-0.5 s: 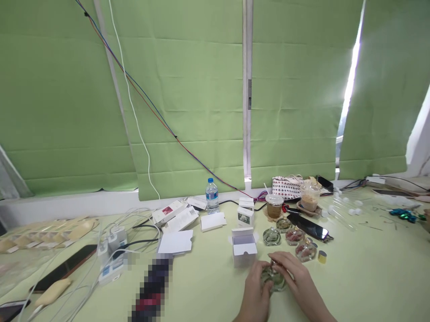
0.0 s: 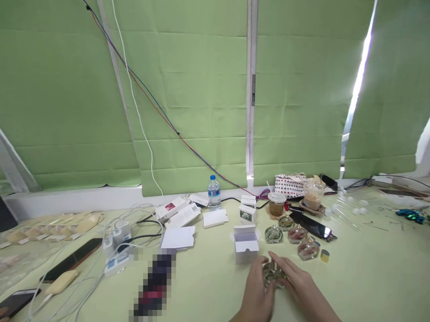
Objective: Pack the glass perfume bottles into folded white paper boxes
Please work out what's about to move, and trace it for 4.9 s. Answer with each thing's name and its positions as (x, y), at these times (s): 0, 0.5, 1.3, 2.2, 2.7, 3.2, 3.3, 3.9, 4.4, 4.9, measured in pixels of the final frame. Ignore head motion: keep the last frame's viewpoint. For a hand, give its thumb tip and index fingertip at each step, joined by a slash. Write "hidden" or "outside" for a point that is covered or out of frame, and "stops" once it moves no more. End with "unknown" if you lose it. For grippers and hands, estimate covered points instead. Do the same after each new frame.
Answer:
green glass perfume bottle: (273, 276) (262, 234) hidden hidden hidden hidden hidden hidden hidden hidden
left hand: (272, 282)/(271, 262) (243, 251)/(237, 232) (238, 250)/(236, 234) (240, 252)/(237, 239) (240, 255)/(240, 241) (240, 252)/(237, 239) (240, 252)/(236, 240) (240, 250)/(240, 240) (238, 251)/(241, 241) (238, 252)/(243, 243)
right hand: (281, 276)/(268, 254) (270, 238)/(267, 224) (250, 239)/(243, 237) (254, 233)/(256, 223) (253, 230)/(251, 223) (251, 236)/(243, 236) (250, 236)/(243, 237) (253, 240)/(244, 234) (250, 237)/(242, 235) (252, 236)/(242, 235)

